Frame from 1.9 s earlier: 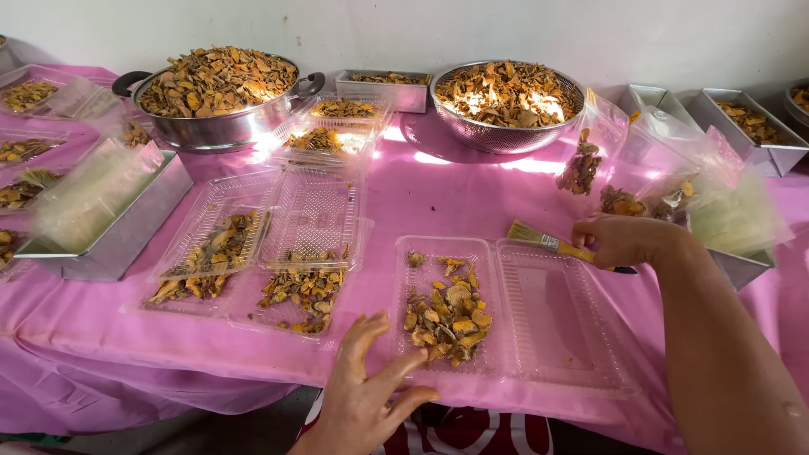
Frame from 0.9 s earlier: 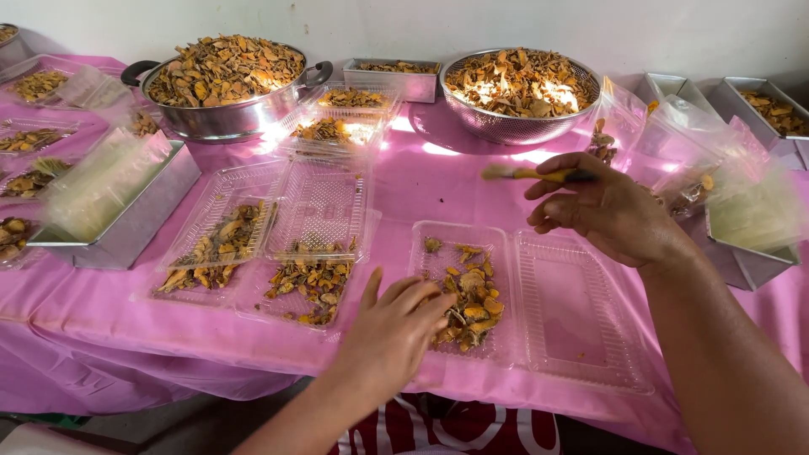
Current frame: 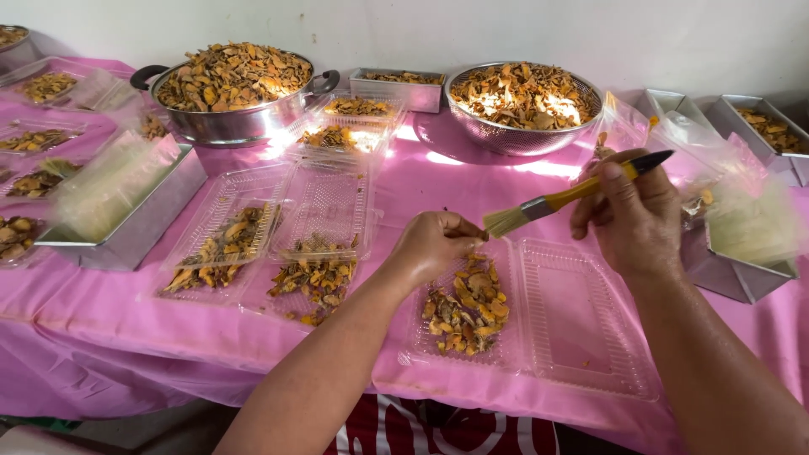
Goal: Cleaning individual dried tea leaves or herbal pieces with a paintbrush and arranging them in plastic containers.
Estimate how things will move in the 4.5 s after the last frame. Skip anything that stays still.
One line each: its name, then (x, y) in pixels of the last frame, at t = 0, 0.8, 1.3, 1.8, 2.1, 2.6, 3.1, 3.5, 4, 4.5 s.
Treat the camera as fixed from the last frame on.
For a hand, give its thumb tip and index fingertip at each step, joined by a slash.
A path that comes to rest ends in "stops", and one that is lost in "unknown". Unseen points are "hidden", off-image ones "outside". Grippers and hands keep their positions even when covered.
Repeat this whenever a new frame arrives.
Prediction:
yellow-handled paintbrush: (576, 192) (634, 159) (614, 172) (583, 184) (569, 205) (620, 157) (598, 180) (576, 212) (555, 224) (562, 221)
small dark herb piece: (484, 235) (567, 334) (563, 367) stops
small yellow herb slice: hidden hidden (519, 284) (473, 214) (477, 208) (542, 321) (552, 333) stops
left hand: (480, 245)/(484, 238) (544, 294)/(561, 292) (495, 323)/(516, 299) (492, 222)/(486, 192) (480, 210)/(473, 185) (528, 297)/(570, 288) (463, 310)/(473, 313) (469, 305)/(484, 291) (460, 269)/(491, 242) (473, 254)/(488, 222)
right hand: (608, 169)/(597, 172) (668, 134)/(659, 144) (643, 146)/(635, 159) (621, 166)/(614, 169) (591, 188)/(591, 193) (651, 147)/(635, 155) (612, 174)/(613, 171) (589, 197)/(580, 202) (557, 222)/(550, 222) (575, 214)/(567, 207)

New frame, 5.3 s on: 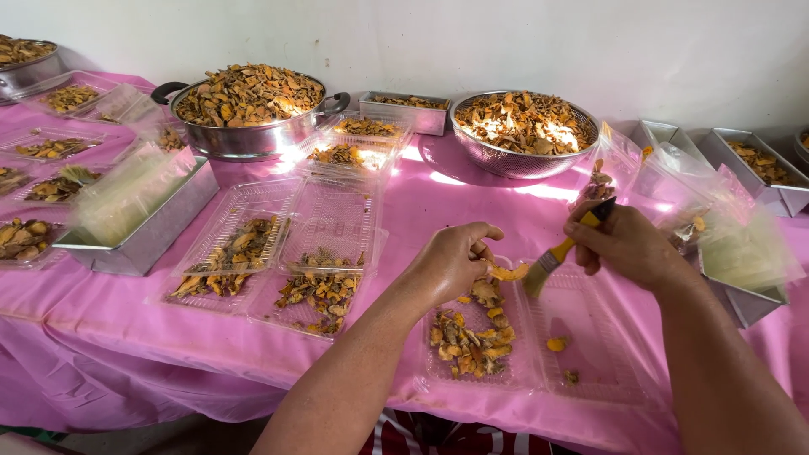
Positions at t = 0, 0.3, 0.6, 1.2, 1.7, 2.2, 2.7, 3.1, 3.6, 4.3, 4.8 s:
yellow-handled paintbrush: (568, 246) (583, 220) (565, 227) (617, 202) (630, 202) (670, 194) (639, 199) (616, 208) (604, 214) (606, 200) (596, 211)
clear plastic clamshell container: (530, 325) (530, 325) (530, 325) (530, 325) (530, 325) (530, 325) (530, 325) (530, 325) (536, 305) stops
long curved herb slice: (508, 272) (508, 263) (503, 247) (512, 230) (545, 258) (564, 264) (580, 324) stops
left hand: (489, 266)/(502, 241) (487, 259)/(495, 232) (483, 249)/(485, 206) (498, 235)/(499, 201) (541, 277)/(550, 248) (538, 267)/(548, 241) (504, 301)/(523, 287) (471, 326)/(474, 323) (492, 329)/(500, 301) (464, 300)/(488, 291) (468, 285)/(486, 288)
right hand: (567, 229)/(569, 244) (589, 206)/(585, 212) (587, 217)/(573, 218) (640, 184)/(635, 193) (650, 183)/(645, 191) (688, 173)/(684, 183) (659, 183)/(653, 191) (629, 191)/(626, 197) (619, 193)/(615, 202) (637, 175)/(619, 191) (596, 209)/(594, 202)

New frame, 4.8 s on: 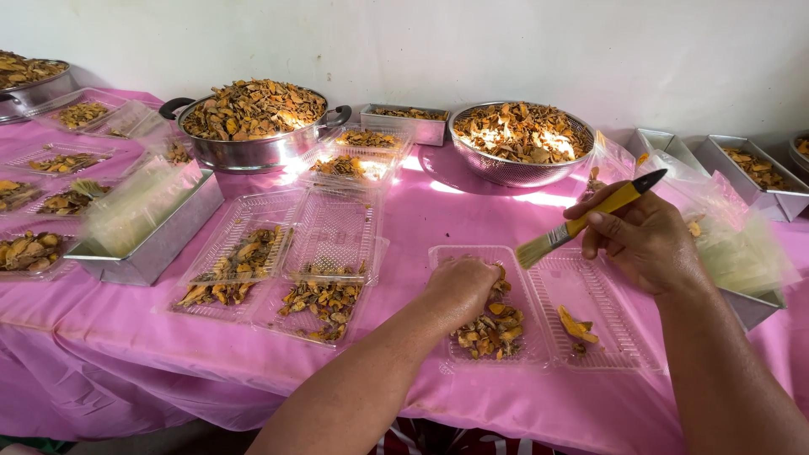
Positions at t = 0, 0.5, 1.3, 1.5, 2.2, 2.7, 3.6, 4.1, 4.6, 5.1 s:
yellow-handled paintbrush: (590, 217) (604, 206) (630, 207) (591, 238) (648, 203) (642, 204) (626, 209) (580, 230) (582, 223) (622, 213)
broad round herb slice: (496, 281) (502, 260) (502, 234) (502, 235) (545, 276) (614, 357) stops
small brown herb piece: hidden hidden hidden hidden hidden hidden hidden (485, 245) (491, 230) (533, 259)
left hand: (467, 292)/(486, 295) (495, 250)/(500, 253) (484, 226)/(492, 223) (485, 228)/(491, 224) (535, 265)/(541, 260) (510, 309)/(501, 306) (490, 300)/(481, 313) (487, 247)/(489, 241) (489, 234)/(491, 231) (529, 267)/(529, 262)
right hand: (590, 216)/(589, 209) (612, 204)/(618, 201) (644, 200)/(625, 194) (580, 221)/(577, 229) (655, 182)/(650, 200) (649, 183)/(649, 197) (630, 188)/(626, 202) (579, 222)/(573, 224) (578, 216)/(571, 218) (619, 193)/(611, 207)

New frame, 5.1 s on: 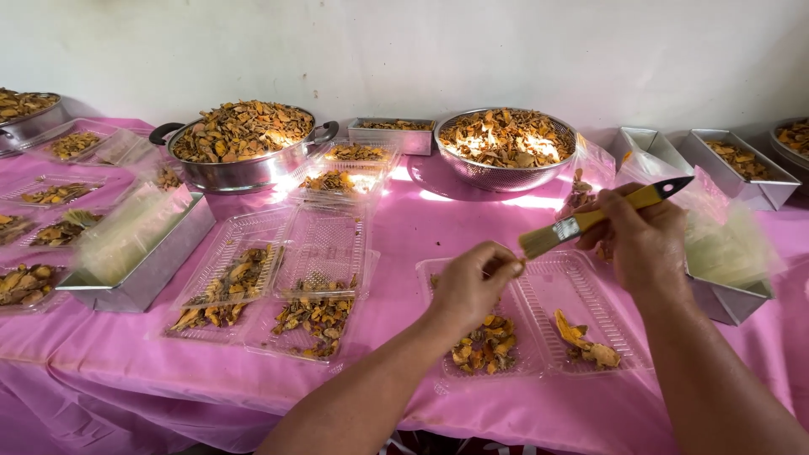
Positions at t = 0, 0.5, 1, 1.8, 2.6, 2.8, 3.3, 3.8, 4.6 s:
yellow-handled paintbrush: (604, 212) (610, 211) (602, 213) (577, 233) (611, 198) (614, 197) (607, 200) (602, 205) (588, 212)
tiny dark herb piece: hidden hidden hidden (488, 245) (512, 264) (537, 271) hidden hidden hidden
left hand: (518, 271)/(518, 266) (500, 320)/(493, 329) (473, 327)/(481, 330) (485, 252)/(481, 221) (510, 271)/(511, 257) (531, 278)/(536, 270) (545, 375)/(541, 335) (469, 349)/(533, 332) (471, 334)/(478, 322)
right hand: (600, 193)/(594, 208) (608, 189)/(601, 207) (598, 190)/(595, 206) (575, 222)/(567, 227) (613, 183)/(611, 190) (614, 180)/(612, 191) (608, 184)/(601, 193) (602, 188)/(597, 197) (586, 192)/(579, 205)

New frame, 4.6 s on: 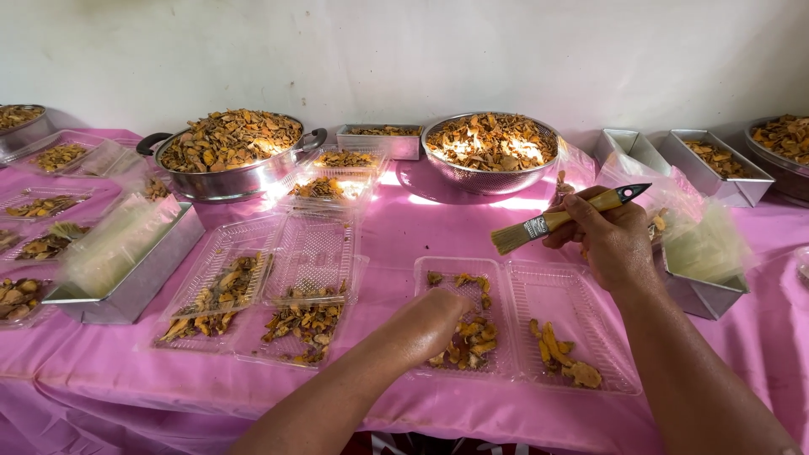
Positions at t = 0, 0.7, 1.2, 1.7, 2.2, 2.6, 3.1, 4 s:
yellow-handled paintbrush: (569, 214) (561, 217) (538, 239) (535, 239) (601, 196) (603, 197) (593, 204) (581, 209)
small round tan herb slice: hidden hidden (472, 245) (469, 244) (542, 296) (543, 308) stops
left hand: (460, 336)/(467, 324) (459, 318)/(464, 311) (472, 249)/(466, 244) (468, 248)/(464, 243) (550, 298)/(543, 301) (436, 328)/(458, 337) (441, 325)/(473, 328) (465, 308)/(465, 309)
right hand: (566, 195)/(560, 207) (553, 202)/(550, 208) (535, 224)/(532, 235) (530, 228)/(525, 235) (598, 178)/(587, 188) (596, 180)/(588, 190) (586, 188)/(577, 196) (575, 196)/(570, 204)

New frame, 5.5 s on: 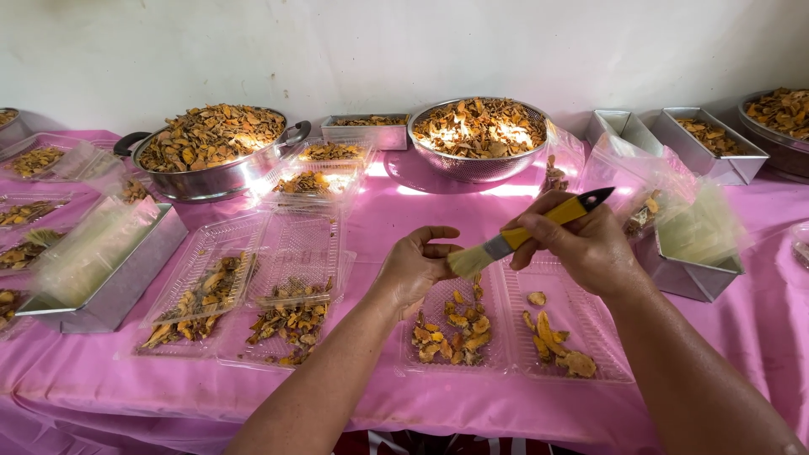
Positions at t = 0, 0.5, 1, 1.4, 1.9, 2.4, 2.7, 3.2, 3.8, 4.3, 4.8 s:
yellow-handled paintbrush: (530, 229) (545, 211) (592, 189) (588, 189) (578, 196) (577, 197) (573, 200) (544, 215) (530, 207) (530, 230) (577, 189)
small golden herb piece: (454, 258) (463, 258) (515, 270) (531, 307) (531, 307) (531, 307) (531, 307) (531, 307) (531, 307) hidden hidden
reddish-orange herb slice: hidden hidden hidden hidden hidden hidden (462, 300) (460, 261) (455, 246) (458, 259) (474, 263)
left hand: (464, 265)/(452, 233) (463, 262)/(450, 233) (513, 270)/(513, 249) (497, 313)/(519, 302) (453, 349)/(450, 346) (459, 311)/(460, 316) (458, 289)/(460, 298) (456, 255)/(463, 264) (448, 249)/(456, 247) (451, 255)/(461, 254) (472, 261)/(479, 259)
right hand: (522, 219)/(517, 225) (534, 203)/(532, 204) (583, 175)/(578, 186) (581, 176)/(578, 186) (573, 180)/(567, 191) (569, 188)/(563, 194) (565, 189)/(558, 197) (535, 210)/(532, 213) (540, 192)/(525, 205) (535, 213)/(526, 224) (584, 172)/(572, 182)

